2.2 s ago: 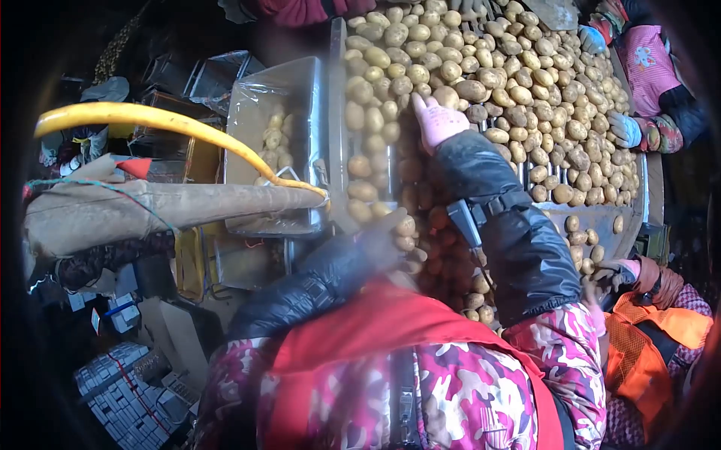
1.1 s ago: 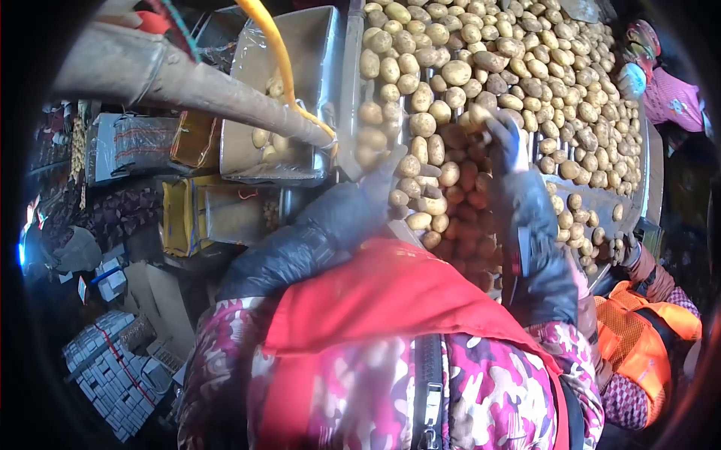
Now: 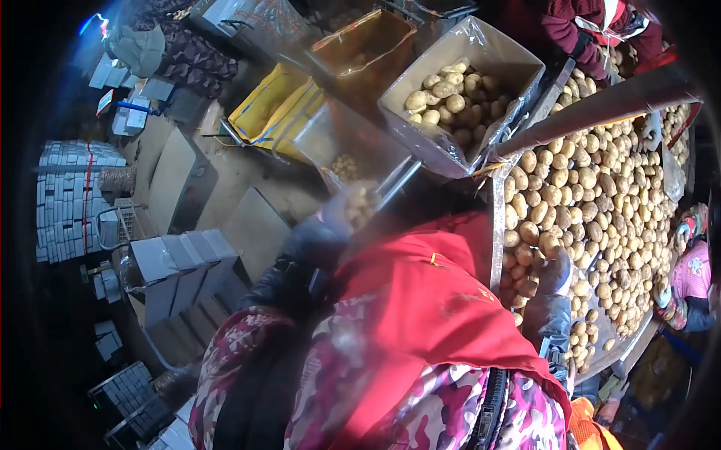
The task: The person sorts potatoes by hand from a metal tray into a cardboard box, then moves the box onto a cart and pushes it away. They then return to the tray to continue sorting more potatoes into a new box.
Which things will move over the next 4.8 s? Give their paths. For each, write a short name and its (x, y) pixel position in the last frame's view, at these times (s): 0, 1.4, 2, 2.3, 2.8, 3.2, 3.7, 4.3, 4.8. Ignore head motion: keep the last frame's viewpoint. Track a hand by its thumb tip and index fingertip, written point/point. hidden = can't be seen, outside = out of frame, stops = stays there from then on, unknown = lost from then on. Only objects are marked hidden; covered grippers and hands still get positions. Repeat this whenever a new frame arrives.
small yellow potato: (359, 202) (403, 167) hidden hidden hidden hidden hidden hidden hidden
round yellow potato: hidden hidden hidden hidden hidden hidden (535, 228) (427, 192) (381, 92)
left hand: (360, 185)/(370, 185) (405, 165)/(408, 155) (451, 181)/(460, 183) (527, 234)/(544, 218) (531, 275)/(546, 268) (536, 236)/(551, 229) (551, 198)/(557, 222) (429, 162)/(443, 181) (397, 91)/(393, 77)
right hand: (556, 248)/(551, 244) (539, 258)/(557, 247) (522, 271)/(542, 250) (568, 300)/(582, 296) (590, 248)/(608, 239) (577, 187)/(588, 177) (564, 242)/(584, 224) (545, 256)/(565, 241) (543, 257)/(565, 242)

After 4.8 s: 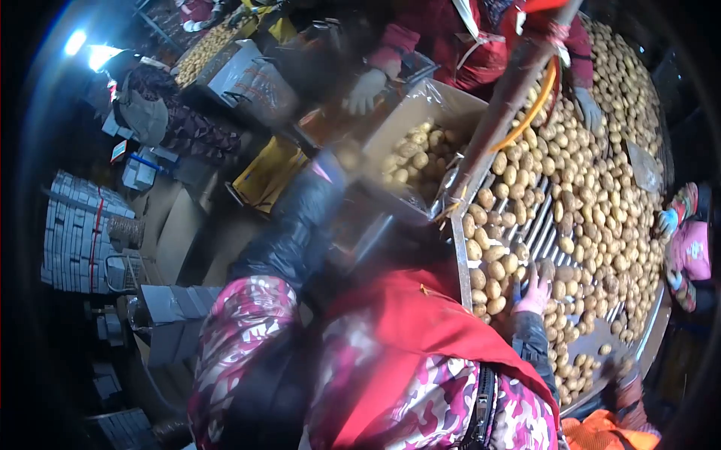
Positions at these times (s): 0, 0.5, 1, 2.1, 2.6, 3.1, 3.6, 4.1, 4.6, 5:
left hand: (360, 156)/(358, 145) (465, 256)/(478, 245) (493, 238)/(504, 217) (493, 239)/(500, 218) (487, 236)/(497, 214) (491, 232)/(501, 218) (491, 229)/(501, 216) (491, 229)/(502, 217) (493, 229)/(501, 211) (529, 255)/(536, 255)
right hand: (516, 281)/(534, 262) (544, 303)/(557, 291) (526, 177)/(540, 155) (512, 183)/(515, 177) (507, 220)/(515, 217) (568, 214)/(578, 195) (533, 304)/(555, 287) (554, 276)/(566, 267) (573, 240)/(568, 232) (553, 252)/(534, 244)

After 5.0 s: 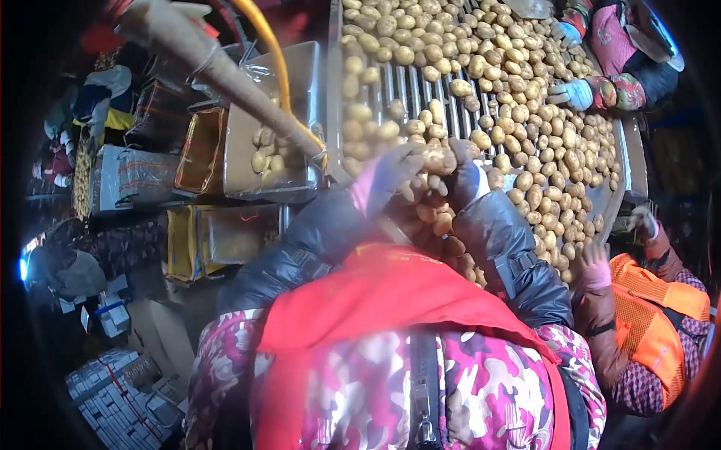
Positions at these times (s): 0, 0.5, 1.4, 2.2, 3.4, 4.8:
long blemished potato: (437, 160) (412, 180) (399, 178) hidden hidden hidden
left hand: (418, 163)/(431, 155) (393, 175)/(408, 178) (382, 166)/(405, 180) (397, 191)/(413, 183) (206, 211)/(210, 206) (431, 213)/(454, 188)
right hand: (452, 139)/(426, 144) (409, 166)/(407, 172) (426, 180)/(429, 167) (488, 149)/(453, 152) (420, 215)/(421, 199) (462, 290)/(482, 269)

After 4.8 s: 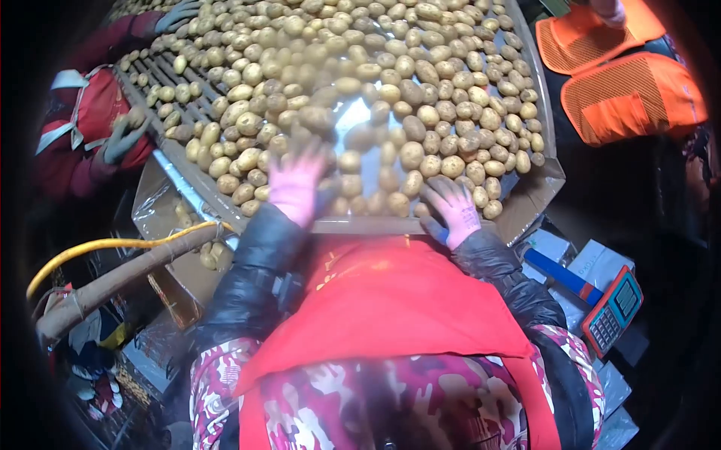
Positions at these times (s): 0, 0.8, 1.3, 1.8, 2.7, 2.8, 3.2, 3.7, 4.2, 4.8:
round brown potato: hidden hidden (271, 204) (277, 230) (223, 288) hidden hidden hidden hidden hidden
oval tan potato: hidden hidden hidden (269, 199) (207, 273) (206, 279) hidden hidden hidden hidden
large pale potato: hidden hidden hidden hidden hidden hidden hidden hidden (247, 135) (242, 231)
left hand: (334, 184)/(329, 147) (254, 182)/(234, 165) (234, 189)/(270, 171) (251, 206)/(274, 187) (195, 288)/(203, 266) (185, 287)/(193, 264) (235, 261)/(249, 253) (267, 207)/(278, 192) (242, 188)/(259, 167) (213, 222)/(240, 203)
right hand: (425, 220)/(425, 187) (353, 136)/(346, 107) (301, 115)/(285, 91) (264, 183)/(264, 185) (307, 174)/(308, 173) (311, 184)/(305, 172) (307, 147)/(290, 135) (226, 137)/(229, 123) (247, 153)/(240, 129) (220, 111)/(208, 108)

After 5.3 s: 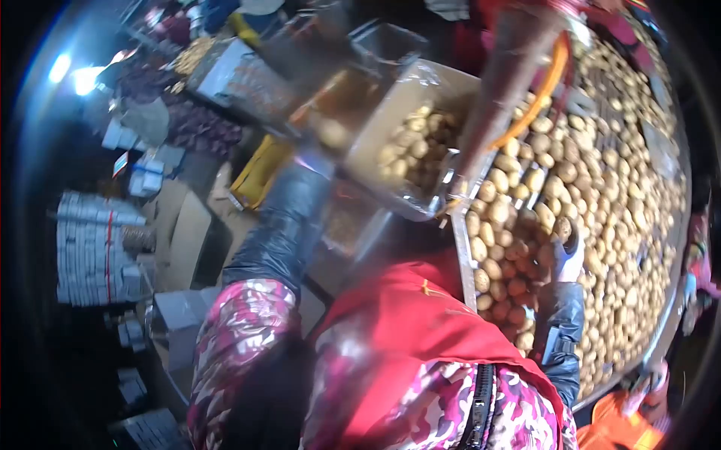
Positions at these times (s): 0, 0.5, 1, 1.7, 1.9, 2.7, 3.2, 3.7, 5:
round tan potato: (562, 228) (540, 272) (497, 249) (494, 256) (485, 261) (302, 199) (346, 207) hidden (495, 274)
long yellow potato: hidden hidden hidden (528, 234) (515, 241) (288, 176) hidden hidden hidden
left hand: (335, 123)/(342, 126) (527, 262)/(535, 261) (506, 230)/(510, 247) (511, 238)/(521, 230) (505, 239)/(520, 237) (278, 180)/(296, 173) (338, 175)/(353, 186) (489, 215)/(502, 225) (523, 249)/(523, 268)
right hand: (554, 237)/(569, 217) (528, 273)/(549, 259) (548, 204)/(556, 198) (525, 245)/(556, 212) (525, 265)/(553, 224) (531, 264)/(531, 252) (534, 275)/(532, 265) (483, 255)/(499, 228) (588, 243)/(568, 236)

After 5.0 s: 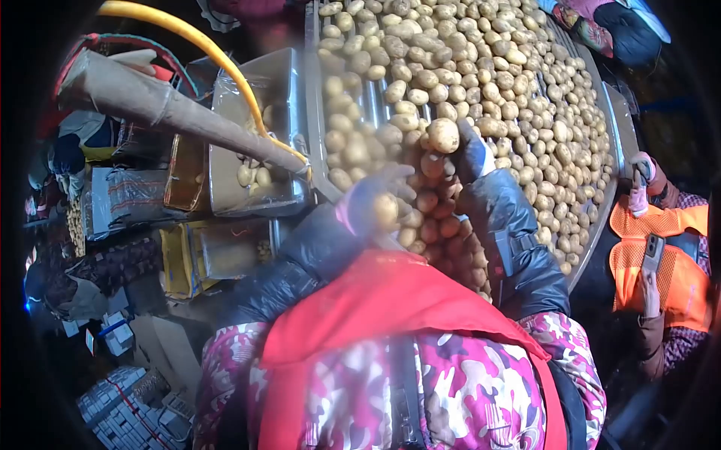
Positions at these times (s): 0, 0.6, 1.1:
round tan potato: (383, 211) (307, 239) hidden
round pale potato: (443, 136) (310, 206) hidden
left hand: (389, 170)/(411, 184) (300, 194)/(320, 195) (263, 195)/(276, 193)
right hand: (459, 115)/(434, 124) (454, 167)/(452, 157) (454, 189)/(454, 162)

